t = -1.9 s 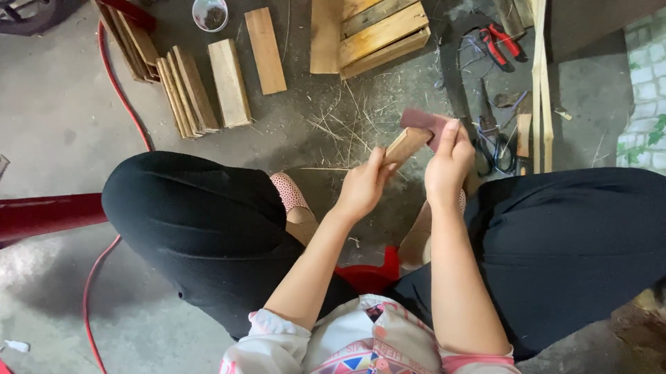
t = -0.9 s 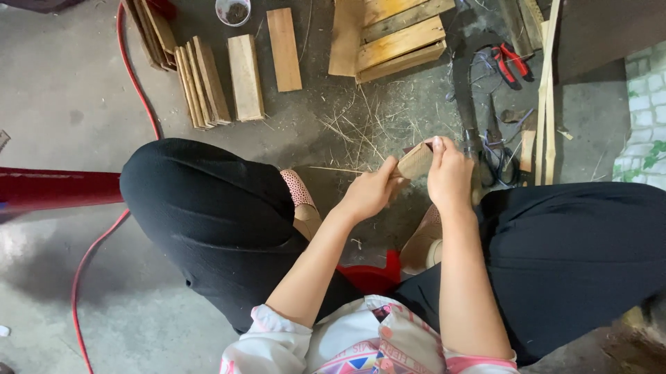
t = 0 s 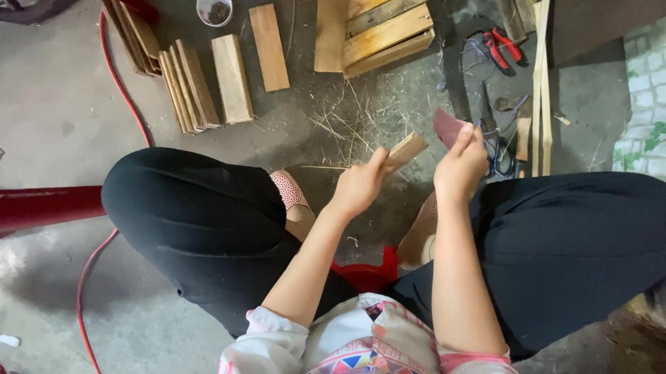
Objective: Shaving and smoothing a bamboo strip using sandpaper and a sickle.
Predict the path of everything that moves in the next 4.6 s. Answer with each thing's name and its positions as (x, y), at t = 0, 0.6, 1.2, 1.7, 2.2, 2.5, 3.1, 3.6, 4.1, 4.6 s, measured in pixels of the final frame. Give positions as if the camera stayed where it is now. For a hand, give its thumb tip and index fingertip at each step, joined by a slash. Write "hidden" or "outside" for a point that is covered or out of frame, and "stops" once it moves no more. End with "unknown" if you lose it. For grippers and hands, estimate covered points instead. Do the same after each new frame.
pale wooden slat: (395, 159) (379, 165) (382, 160) (385, 159) (379, 165) (369, 138) (379, 152) (375, 145) (391, 169) (389, 168)
dark red sandpaper: (450, 129) (428, 126) (415, 128) (412, 127) (400, 123) (415, 124) (421, 121) (441, 120) (433, 121) (429, 123)
left hand: (391, 171)/(388, 163) (376, 171)/(376, 162) (381, 169)/(382, 158) (383, 168)/(384, 156) (371, 175)/(374, 163) (370, 151)/(362, 141) (380, 157)/(376, 150) (378, 154)/(373, 146) (395, 155)/(399, 149) (412, 158)/(403, 153)
right hand: (472, 127)/(461, 127) (458, 121)/(439, 121) (426, 131)/(414, 127) (418, 127)/(402, 124) (388, 144)/(393, 120) (427, 134)/(422, 117) (423, 129)/(417, 105) (457, 123)/(452, 117) (448, 117)/(437, 103) (440, 126)/(434, 108)

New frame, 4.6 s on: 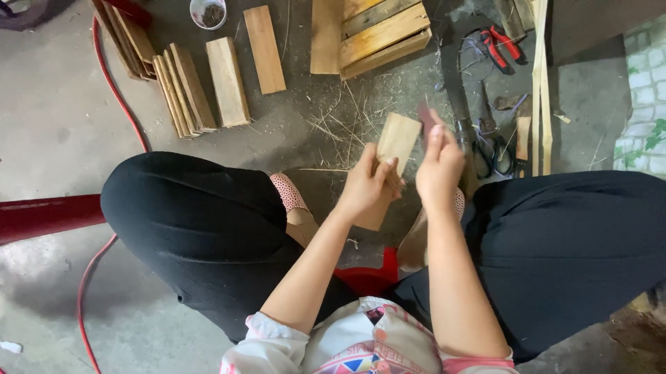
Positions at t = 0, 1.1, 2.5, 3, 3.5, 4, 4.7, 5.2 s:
dark red sandpaper: (427, 125) (419, 139) (430, 138) (418, 148) (472, 133) (451, 128) (469, 128) (444, 136)
left hand: (410, 161)/(401, 155) (387, 163)/(381, 164) (379, 168)/(384, 160) (398, 168)/(389, 168) (385, 163)/(380, 165) (385, 171)/(378, 171) (413, 167)/(405, 160) (398, 164)/(391, 158)
right hand: (438, 128)/(432, 109) (442, 124)/(436, 134) (449, 133)/(437, 138) (432, 134)/(427, 145) (497, 131)/(484, 128) (484, 127)/(475, 130) (475, 128)/(473, 111) (464, 124)/(459, 118)

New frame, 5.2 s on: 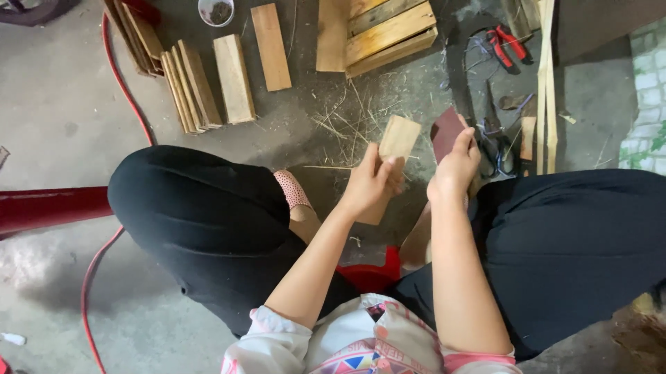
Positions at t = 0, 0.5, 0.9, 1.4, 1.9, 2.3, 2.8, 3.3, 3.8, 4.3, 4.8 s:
pale wooden slat: (388, 168) (393, 157) (397, 145) (395, 149) (403, 145) (404, 154) (394, 154) (388, 146) (396, 150) (394, 152) (394, 157)
dark red sandpaper: (447, 134) (444, 134) (441, 133) (449, 127) (436, 118) (436, 115) (441, 122) (427, 132) (431, 131) (428, 134) (426, 128)
left hand: (402, 161)/(394, 155) (391, 148)/(393, 123) (405, 164)/(384, 144) (403, 165)/(389, 134) (403, 154)/(402, 147) (401, 145)/(407, 184) (398, 153)/(395, 171) (403, 150)/(381, 153) (410, 166)/(382, 142) (404, 170)/(380, 142) (407, 174)/(380, 142)
right hand: (468, 122)/(463, 116) (474, 119)/(467, 122) (469, 114)/(458, 117) (472, 117)/(462, 120) (453, 117)/(439, 110) (452, 120)/(436, 115) (463, 123)/(452, 128) (450, 129)/(434, 136) (438, 126)/(433, 131) (440, 132)/(429, 143) (434, 131)/(429, 132)

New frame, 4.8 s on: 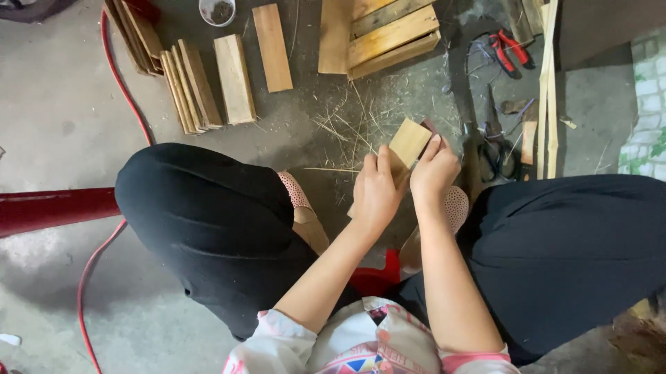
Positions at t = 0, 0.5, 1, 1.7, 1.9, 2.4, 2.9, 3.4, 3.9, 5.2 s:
pale wooden slat: (396, 161) (375, 151) (355, 124) (352, 128) (348, 127) (332, 122) (357, 129) (356, 134) (308, 129) (264, 55)
dark red sandpaper: (429, 132) (430, 135) (426, 144) (416, 149) (413, 150) (400, 174) (420, 163) (419, 133) (396, 158) (369, 154)
thin wide wooden slat: (335, 34) (335, 34) (335, 34) (335, 34) (335, 34) (335, 34) (335, 34) (335, 34) (335, 34) outside
left hand: (409, 178)/(383, 146) (396, 144)/(375, 133) (331, 114)/(355, 85) (327, 120)/(350, 90) (322, 120)/(346, 93) (323, 120)/(323, 96) (365, 134)/(359, 131) (365, 134)/(359, 135) (317, 129)/(309, 133) (335, 49)/(301, 30)
right hand: (438, 135)/(432, 136) (448, 133)/(439, 136) (445, 132)/(446, 137) (434, 136)/(437, 153) (429, 137)/(432, 155) (397, 147)/(398, 160) (431, 131)/(423, 134) (420, 145)/(428, 119) (408, 154)/(398, 142) (377, 141)/(368, 145)

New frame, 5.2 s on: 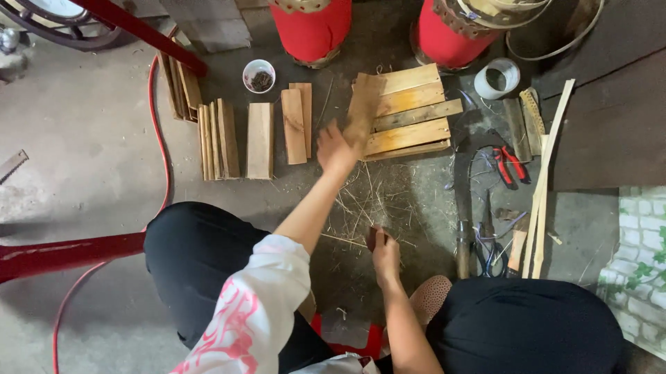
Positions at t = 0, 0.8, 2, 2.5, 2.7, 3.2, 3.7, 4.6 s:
dark red sandpaper: (373, 239) (386, 222) (425, 260) (414, 252) (412, 249) (402, 243) (390, 242) (404, 187)
thin wide wooden slat: (362, 112) (353, 138) (398, 254) (377, 258) (382, 247) (371, 246) (302, 132) (303, 128)
left hand: (359, 142)/(332, 121) (358, 178)/(331, 164) (368, 253)/(369, 250) (380, 260)/(379, 253) (373, 252)/(373, 247) (371, 250)/(366, 251) (301, 138)/(293, 142) (333, 173)/(307, 171)
right hand: (382, 231)/(373, 229) (400, 218)/(391, 211) (407, 242)/(411, 235) (399, 241)/(400, 233) (414, 239)/(410, 231) (412, 237)/(408, 235) (398, 237)/(391, 231) (428, 189)/(434, 203)

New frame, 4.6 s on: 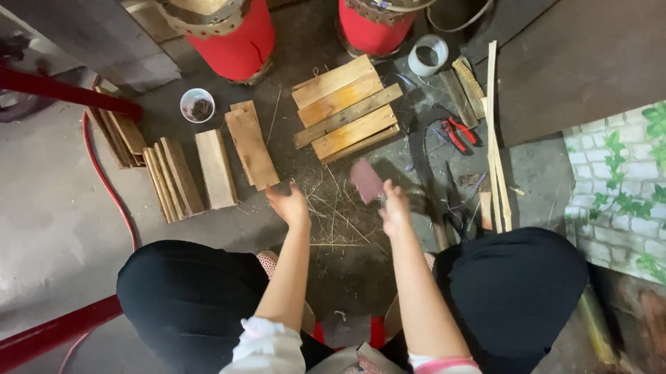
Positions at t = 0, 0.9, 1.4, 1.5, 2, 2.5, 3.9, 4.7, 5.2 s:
long bamboo strip: (492, 137) (492, 137) (492, 137) (492, 137) (492, 137) (494, 148) (493, 148) (489, 146) outside
left hand: (295, 184)/(270, 187) (354, 238)/(349, 240) (367, 270)/(356, 250) (368, 267)/(355, 248) (362, 278)/(352, 254) (358, 275)/(351, 253) (349, 281)/(342, 253) (379, 237)/(383, 236) (384, 251)/(400, 249)
right hand: (388, 177)/(399, 187) outside/(659, 210) (537, 241)/(545, 247) (535, 238)/(544, 245) (514, 231)/(517, 241) (498, 243)/(507, 244) (501, 240)/(502, 239) (508, 234)/(508, 237) (593, 304)/(596, 303)

